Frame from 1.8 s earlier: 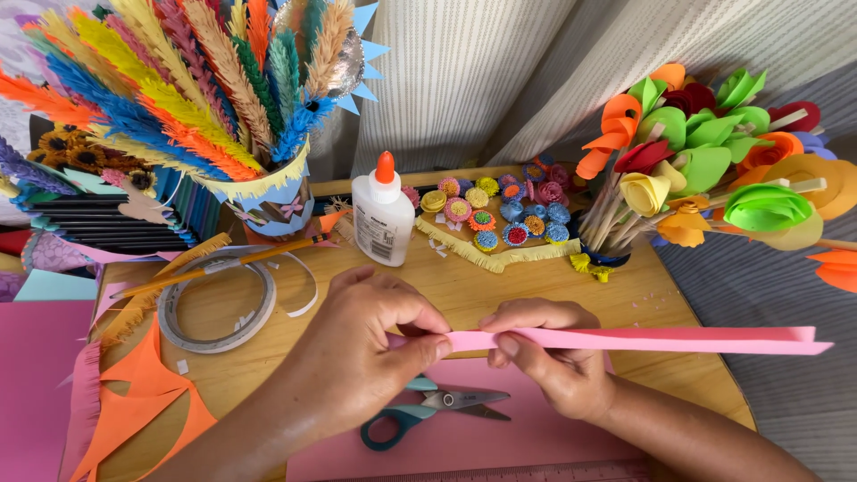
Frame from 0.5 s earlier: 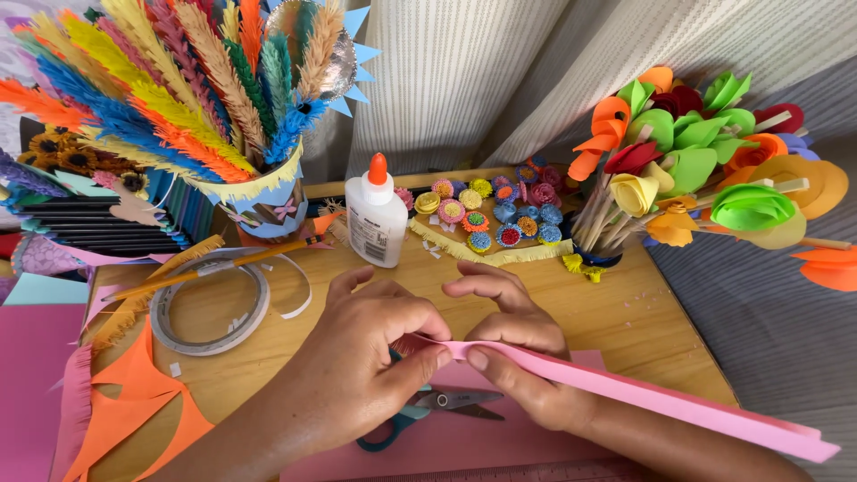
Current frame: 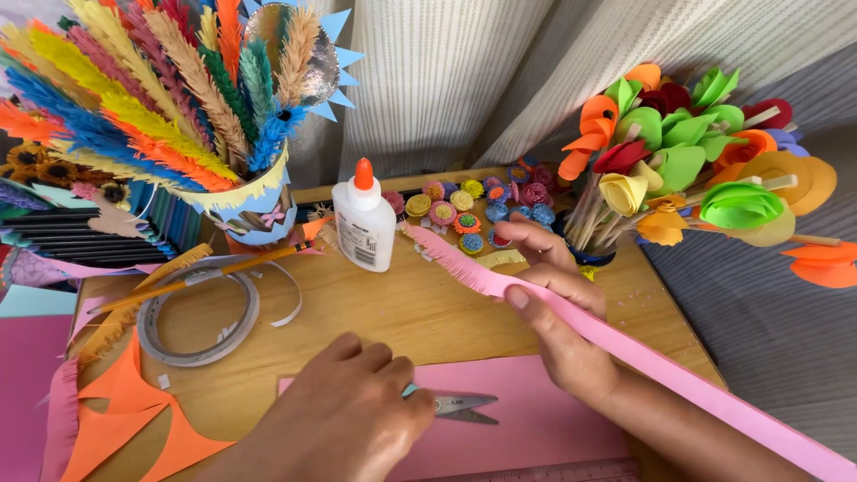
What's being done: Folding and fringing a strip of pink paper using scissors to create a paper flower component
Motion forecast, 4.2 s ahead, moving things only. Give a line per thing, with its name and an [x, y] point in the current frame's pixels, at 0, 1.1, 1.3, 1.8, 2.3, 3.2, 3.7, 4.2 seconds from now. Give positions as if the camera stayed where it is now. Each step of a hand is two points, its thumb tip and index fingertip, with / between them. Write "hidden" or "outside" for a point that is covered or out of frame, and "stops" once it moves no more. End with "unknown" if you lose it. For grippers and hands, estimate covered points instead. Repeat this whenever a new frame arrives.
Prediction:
long pink fringed paper strip: [603, 335] [635, 306] [636, 310] [604, 336] [599, 337] [593, 332] stops
teal-handled scissors: [435, 404] [453, 359] [460, 332] [469, 332] stops
left hand: [400, 422]/[399, 417] [439, 435]/[431, 335] [444, 390]/[443, 346] [462, 392]/[453, 352] [475, 386]/[460, 344] [456, 391]/[459, 347] [460, 394]/[461, 354] [455, 391]/[450, 368]
right hand: [514, 291]/[498, 302] [555, 258]/[544, 261] [565, 260]/[552, 261] [519, 291]/[514, 296] [504, 300]/[508, 303] [502, 298]/[508, 299] [505, 296]/[520, 309] [505, 296]/[519, 305]

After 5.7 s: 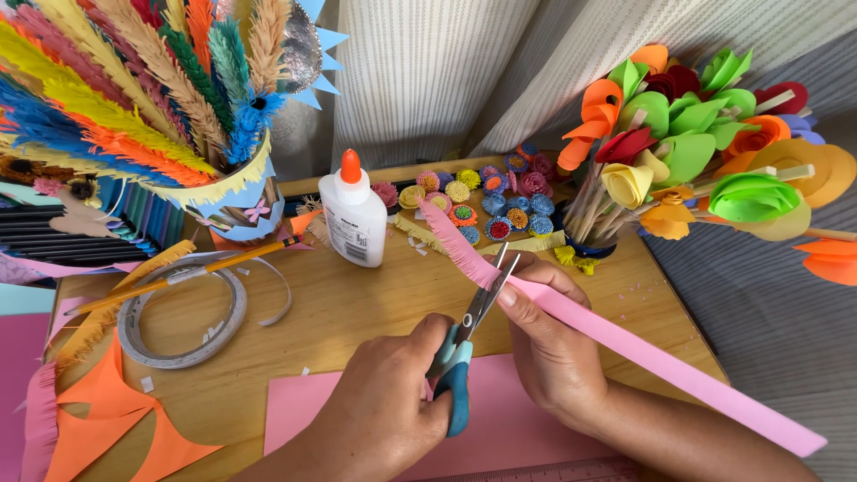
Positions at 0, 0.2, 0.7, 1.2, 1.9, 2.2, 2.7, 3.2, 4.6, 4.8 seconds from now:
long pink fringed paper strip: [599, 329] [599, 331] [598, 334] [597, 330] [595, 328] [600, 329] [594, 327] [589, 322] [578, 301] [581, 300]
left hand: [442, 392]/[448, 363] [444, 385]/[448, 364] [450, 389]/[450, 363] [453, 395]/[454, 362] [443, 388]/[450, 359] [445, 392]/[451, 361] [438, 393]/[452, 354] [445, 390]/[451, 363] [464, 391]/[462, 364] [450, 388]/[457, 353]

